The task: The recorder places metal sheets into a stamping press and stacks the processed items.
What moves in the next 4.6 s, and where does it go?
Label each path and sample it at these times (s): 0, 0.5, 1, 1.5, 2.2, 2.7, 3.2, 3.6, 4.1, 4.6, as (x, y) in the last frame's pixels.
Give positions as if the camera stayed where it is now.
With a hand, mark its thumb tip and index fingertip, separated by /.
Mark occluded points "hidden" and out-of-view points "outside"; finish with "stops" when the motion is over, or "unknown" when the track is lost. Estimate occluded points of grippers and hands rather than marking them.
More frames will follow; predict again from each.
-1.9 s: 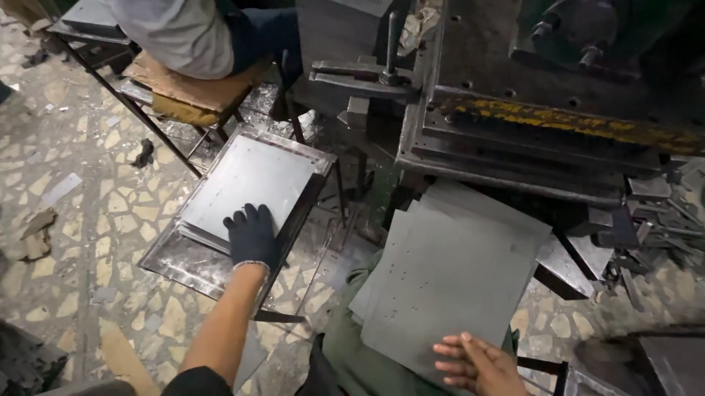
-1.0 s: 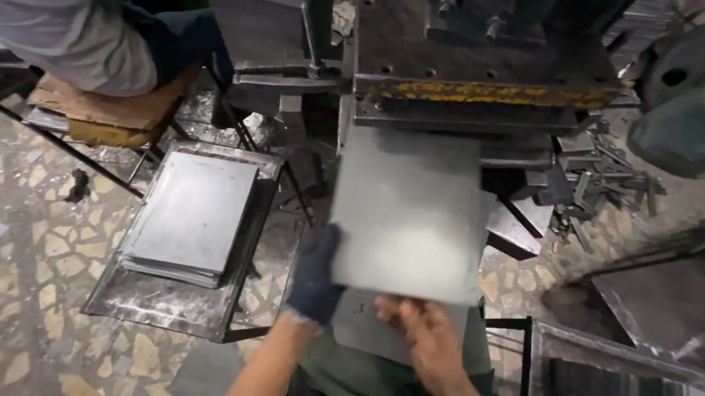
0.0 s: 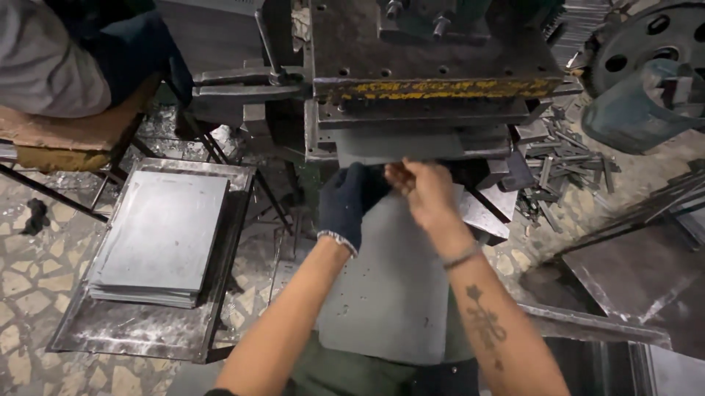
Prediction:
grey metal sheet: (399, 141) (411, 140) (414, 143) (415, 143) (415, 147) (383, 267) stops
grey metal sheet: (160, 232) (160, 232) (160, 232) (160, 232) (159, 229) (146, 242) (150, 253) (123, 259) (131, 259) (123, 252)
left hand: (372, 156)/(372, 165) (382, 154)/(380, 168) (329, 185)/(328, 193) (232, 258)/(193, 258) (218, 247)/(163, 242) (145, 240)/(130, 235) (115, 305)/(101, 299) (237, 162)/(221, 146) (154, 264)/(117, 263) (83, 291)/(86, 298)
right hand: (407, 159)/(409, 161) (415, 154)/(417, 155) (422, 155)/(425, 158) (425, 159)/(422, 160) (426, 157)/(421, 154) (405, 333)/(391, 339) (432, 311)/(412, 317) (429, 270)/(413, 280) (434, 295)/(414, 303) (436, 307)/(419, 313)

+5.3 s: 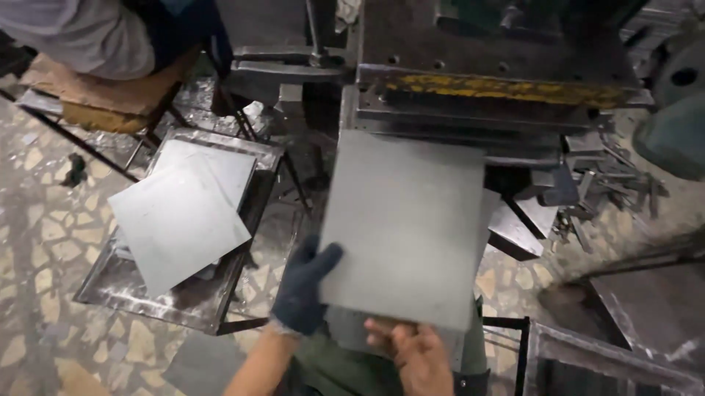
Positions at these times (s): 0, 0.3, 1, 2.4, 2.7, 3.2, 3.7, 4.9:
grey metal sheet: (403, 229) (445, 156) (445, 144) (457, 148) (443, 194) (404, 282) stops
grey metal sheet: (180, 225) (180, 225) (180, 225) (180, 225) (180, 225) (180, 225) (171, 220) (450, 143)
left hand: (332, 251)/(323, 235) (385, 194)/(378, 168) (406, 151)/(401, 155) (419, 151)/(413, 160) (377, 243)/(382, 254) (272, 252)/(262, 241) (144, 281)/(129, 270) (389, 152)/(385, 156)
right hand: (401, 330)/(386, 329) (460, 193)/(456, 202) (458, 150)/(465, 159) (471, 152)/(474, 162) (460, 247)/(447, 254) (446, 340)/(428, 350) (440, 334)/(422, 342) (442, 150)/(439, 158)

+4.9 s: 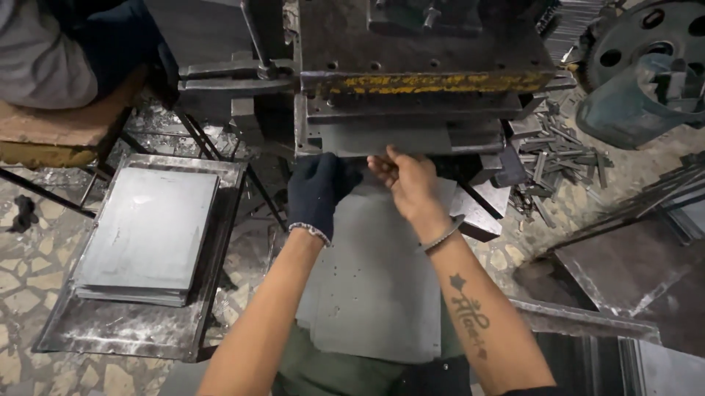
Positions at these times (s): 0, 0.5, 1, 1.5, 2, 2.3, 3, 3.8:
grey metal sheet: (386, 135) (405, 135) (401, 135) (382, 147) (375, 190) (369, 283) stops
grey metal sheet: (149, 229) (149, 229) (149, 229) (37, 259) outside outside (372, 163) (399, 141)
left hand: (336, 151)/(334, 155) (349, 156)/(354, 157) (161, 174)/(156, 180) (208, 269)/(178, 251) (174, 286)/(165, 265) (85, 265)/(90, 244) (330, 169)/(324, 175) (352, 160)/(353, 164)
right hand: (388, 143)/(388, 151) (408, 142)/(415, 151) (411, 149)/(408, 150) (408, 149)/(404, 148) (419, 216)/(405, 224) (413, 326)/(390, 343) (397, 181)/(399, 191) (408, 143)/(413, 153)

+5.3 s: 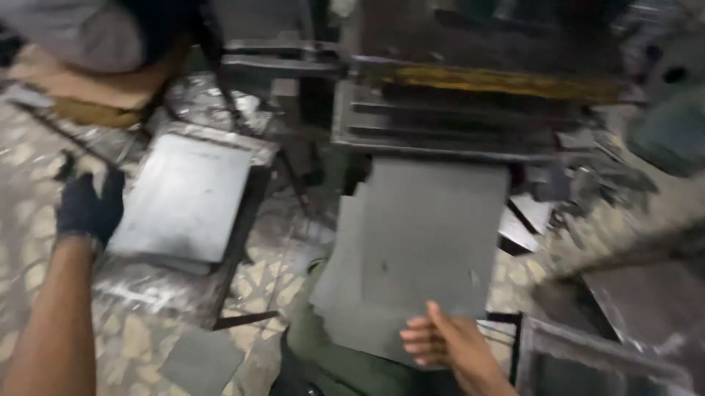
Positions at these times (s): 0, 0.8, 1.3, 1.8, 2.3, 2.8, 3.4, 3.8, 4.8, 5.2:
grey metal sheet: (432, 240) (429, 287) (429, 287) (429, 287) (429, 287) (429, 287) (429, 287) (429, 287) hidden hidden
grey metal sheet: (185, 200) (148, 176) (398, 211) (438, 142) (453, 133) (458, 139) (458, 134) (468, 138) (440, 295) (440, 295)
grey metal sheet: hidden hidden (187, 199) (187, 199) (187, 199) (187, 199) (199, 217) (206, 224) (244, 229) (446, 187)
left hand: (115, 174)/(98, 194) (155, 207)/(162, 196) (331, 228)/(338, 216) (385, 161)/(383, 162) (402, 145)/(399, 150) (401, 172)/(389, 175) (249, 245)/(221, 238) (237, 271)/(226, 252) (244, 274)/(243, 271) (375, 193)/(388, 197)
right hand: (435, 304)/(412, 331) (434, 308)/(416, 315) (399, 305)/(385, 296) (445, 168)/(442, 177) (451, 144)/(454, 151) (464, 148)/(466, 154) (464, 151)/(463, 151) (468, 149)/(464, 149) (407, 341)/(391, 329) (450, 247)/(434, 250)

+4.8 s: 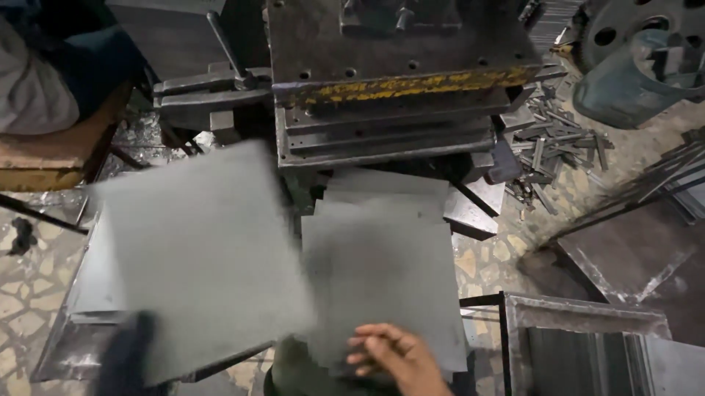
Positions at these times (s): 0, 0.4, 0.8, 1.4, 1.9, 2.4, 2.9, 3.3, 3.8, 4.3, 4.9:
grey metal sheet: (198, 264) (376, 188) (380, 135) (393, 136) (390, 136) (393, 140) (393, 203) (386, 243) (378, 287) stops
grey metal sheet: hidden (136, 243) (136, 243) (136, 243) (136, 243) (156, 251) (130, 243) (356, 231) (371, 139) (387, 134) (392, 134)
left hand: (206, 309)/(207, 307) (312, 206)/(328, 207) (311, 177)/(316, 178) (350, 156)/(352, 164) (135, 192)/(142, 192) (211, 283)/(183, 272) (76, 297)/(84, 298) (309, 310)/(290, 279) (333, 163)/(336, 172) (341, 155)/(344, 159) (159, 194)/(160, 199)
right hand: (373, 344)/(357, 335) (395, 245)/(382, 250) (384, 143)/(385, 149) (397, 141)/(405, 148) (399, 145)/(396, 151) (401, 149)/(397, 149) (414, 272)/(391, 310) (375, 324)/(360, 314) (386, 158)/(388, 161) (398, 154)/(400, 155) (405, 152)/(396, 157)

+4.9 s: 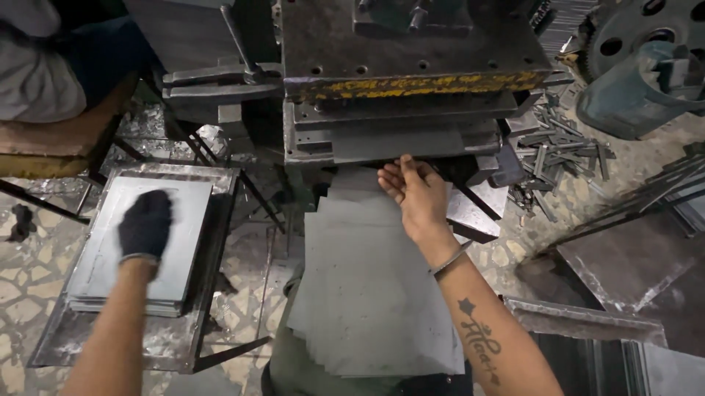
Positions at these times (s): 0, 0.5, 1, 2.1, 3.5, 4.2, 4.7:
grey metal sheet: (397, 141) (398, 143) (386, 163) (381, 282) stops
grey metal sheet: (143, 240) (152, 245) (103, 238) (120, 289) (385, 150) (396, 146) (401, 151)
grey metal sheet: hidden hidden (146, 248) (176, 262) (147, 279) stops
left hand: (160, 195)/(162, 199) (201, 281)/(185, 271) (71, 280)/(72, 267) (130, 298)/(92, 295) (336, 174)/(339, 175) (337, 169)/(343, 165) (266, 245)/(239, 227)
right hand: (409, 158)/(400, 164) (407, 156)/(400, 160) (404, 194)/(395, 198) (434, 279)/(419, 289) (395, 158)/(394, 167) (404, 145)/(409, 151) (409, 149)/(409, 156)

